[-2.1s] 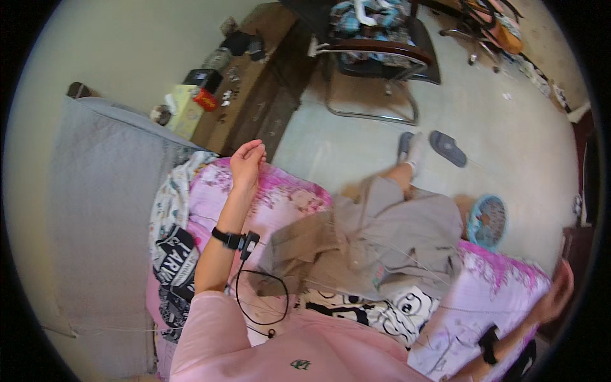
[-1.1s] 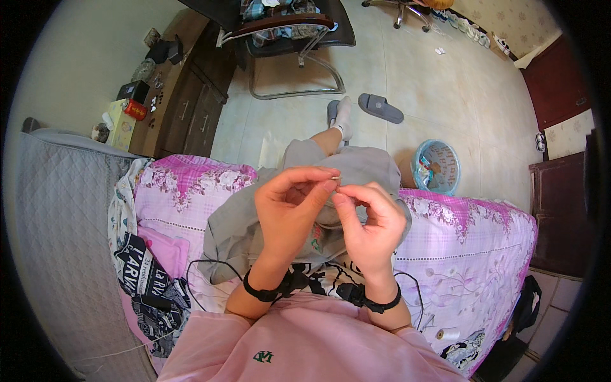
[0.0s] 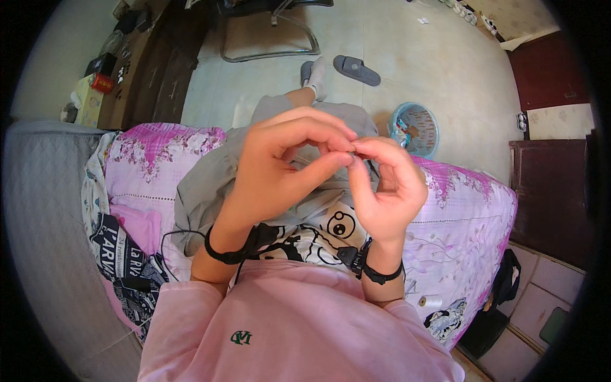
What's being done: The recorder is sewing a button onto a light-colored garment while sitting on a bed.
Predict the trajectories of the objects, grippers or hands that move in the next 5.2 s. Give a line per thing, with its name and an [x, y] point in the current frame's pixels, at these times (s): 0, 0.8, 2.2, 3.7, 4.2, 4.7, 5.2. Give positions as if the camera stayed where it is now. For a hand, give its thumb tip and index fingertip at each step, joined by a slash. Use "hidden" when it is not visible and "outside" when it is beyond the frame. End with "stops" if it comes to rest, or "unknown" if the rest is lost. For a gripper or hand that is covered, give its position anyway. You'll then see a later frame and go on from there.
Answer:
light gray garment: [282, 181] [282, 181] [282, 181] [282, 181] [285, 166] [287, 161] [287, 157]
small round button: [350, 153] [333, 152] hidden hidden [316, 150] hidden hidden
sewing needle with white thread: [353, 154] [375, 147] [347, 159] [353, 129] [391, 135] [364, 158] [335, 174]
left hand: [341, 162]/[343, 146] [337, 161]/[333, 142] [336, 166]/[330, 152] [345, 134]/[344, 125] [275, 170]/[274, 164] [285, 141]/[291, 139] [310, 175]/[311, 151]
right hand: [350, 159]/[360, 146] [369, 147]/[373, 139] [365, 169]/[364, 162] [355, 145]/[363, 126] [385, 143]/[380, 136] [368, 162]/[365, 154] [344, 187]/[345, 176]

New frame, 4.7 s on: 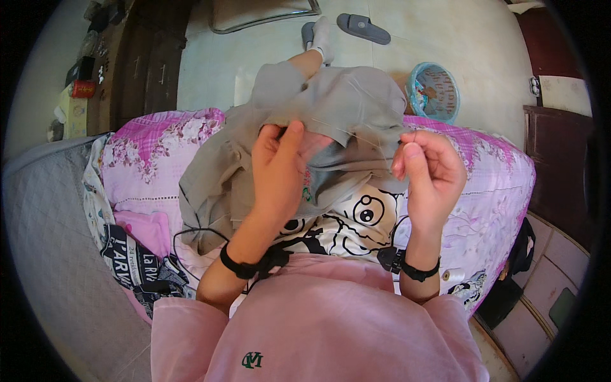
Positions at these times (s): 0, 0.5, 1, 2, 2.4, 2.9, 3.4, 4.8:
light gray garment: [301, 143] [302, 141] [303, 139] [310, 139] [311, 134] stops
sewing needle with white thread: [403, 142] [369, 166] [376, 169] [484, 163] [566, 187] hidden hidden [396, 211]
left hand: [297, 122]/[304, 117] [337, 170]/[335, 135] [342, 156]/[354, 146] [256, 158]/[267, 158] [327, 166]/[318, 150] [443, 170]/[455, 142] [440, 154]/[439, 149] [370, 208]/[382, 203]
right hand: [408, 147]/[404, 137] [380, 181]/[384, 171] [383, 177]/[382, 166] [480, 168]/[473, 157] [560, 194]/[557, 171] unknown

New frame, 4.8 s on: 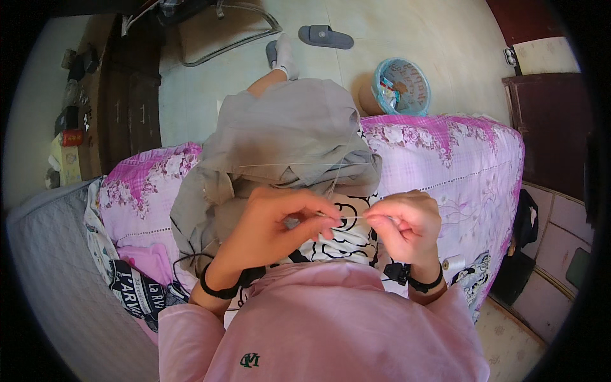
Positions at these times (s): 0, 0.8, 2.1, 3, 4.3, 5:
small round button: hidden [286, 204] hidden hidden [307, 209] [302, 207]
sewing needle with white thread: [351, 217] [300, 202] hidden hidden [284, 205] [297, 206]
left hand: [324, 217]/[335, 212] [293, 217]/[298, 200] [271, 203]/[258, 182] [309, 220]/[301, 193] [286, 208]/[276, 203] [290, 209]/[282, 195]
right hand: [370, 215]/[372, 212] [473, 181]/[470, 182] [480, 168]/[475, 168] [311, 216]/[315, 176] [305, 214]/[305, 205] [298, 213]/[300, 197]

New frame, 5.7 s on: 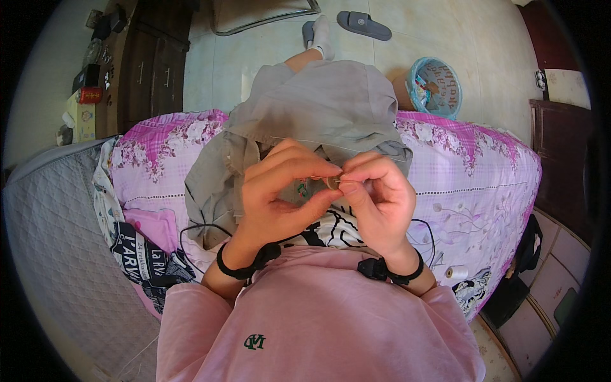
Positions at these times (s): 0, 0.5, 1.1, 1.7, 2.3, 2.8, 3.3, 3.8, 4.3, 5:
light gray garment: [304, 132] [304, 132] [304, 132] [304, 132] [304, 132] [304, 132] [299, 139] stops
sewing needle with white thread: [339, 180] [343, 177] [348, 179] [343, 178] [340, 165] [367, 159] [396, 153] [424, 147] [448, 146] [456, 137]
left hand: [338, 191]/[334, 169] [335, 184]/[333, 166] [328, 184]/[321, 170] [337, 184]/[322, 170] [324, 180]/[326, 160] [317, 192]/[323, 179] [254, 147]/[256, 142] [275, 142]/[277, 148] [370, 164]/[374, 142] [375, 176]/[380, 159]
right hand: [340, 185]/[346, 178] [348, 174]/[360, 169] [362, 185]/[378, 181] [356, 184]/[371, 181] [340, 168]/[345, 161] [336, 191]/[329, 180] [395, 185]/[390, 176] [415, 156]/[411, 146] [437, 159]/[431, 145] [448, 146]/[439, 132]

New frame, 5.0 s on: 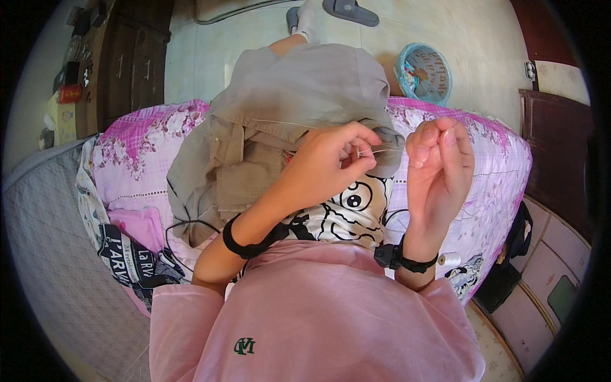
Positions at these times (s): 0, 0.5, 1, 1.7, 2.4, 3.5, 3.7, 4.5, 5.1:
small round button: hidden [352, 164] hidden hidden hidden [351, 176] [353, 181] [347, 185] [349, 176]
sewing needle with white thread: [456, 123] hidden hidden [334, 176] [318, 161] [333, 168] [335, 174] [331, 177] [322, 170]
left hand: [367, 164]/[372, 146] [355, 180]/[368, 157] [324, 179]/[336, 166] [321, 178]/[320, 174] [298, 165]/[303, 158] [310, 170]/[313, 163] [312, 171]/[316, 166] [314, 171]/[309, 176] [318, 174]/[315, 167]
right hand: [448, 133]/[439, 118] [413, 157]/[401, 144] [353, 174]/[349, 157] [387, 185]/[387, 183] [419, 162]/[417, 160] [349, 194]/[351, 164] [348, 187]/[354, 160] [350, 186]/[351, 172] [355, 175]/[343, 165]

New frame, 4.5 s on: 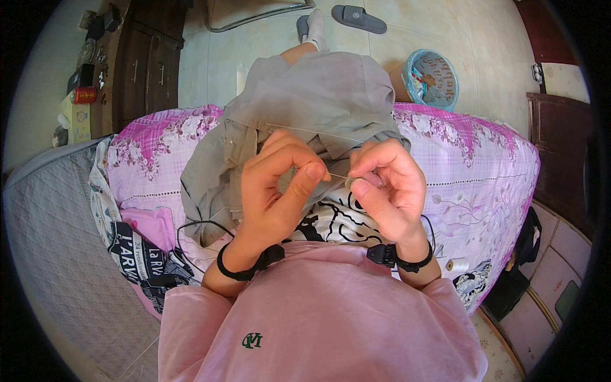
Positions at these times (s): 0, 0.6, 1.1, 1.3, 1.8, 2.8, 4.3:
small round button: [351, 182] [354, 175] [347, 171] [342, 170] [355, 172] [353, 185] [322, 184]
sewing needle with white thread: [337, 176] [328, 169] [336, 169] [331, 167] [341, 172] [352, 182] [358, 183]
left hand: [321, 169]/[317, 175] [325, 173]/[322, 166] [326, 168]/[325, 167] [317, 167]/[317, 167] [325, 174]/[324, 177] [340, 192]/[337, 185] [308, 195]/[323, 171]
right hand: [355, 184]/[356, 171] [359, 174]/[348, 164] [351, 172]/[348, 157] [336, 179]/[340, 158] [340, 176]/[358, 170] [336, 192]/[356, 186] [368, 184]/[378, 174]

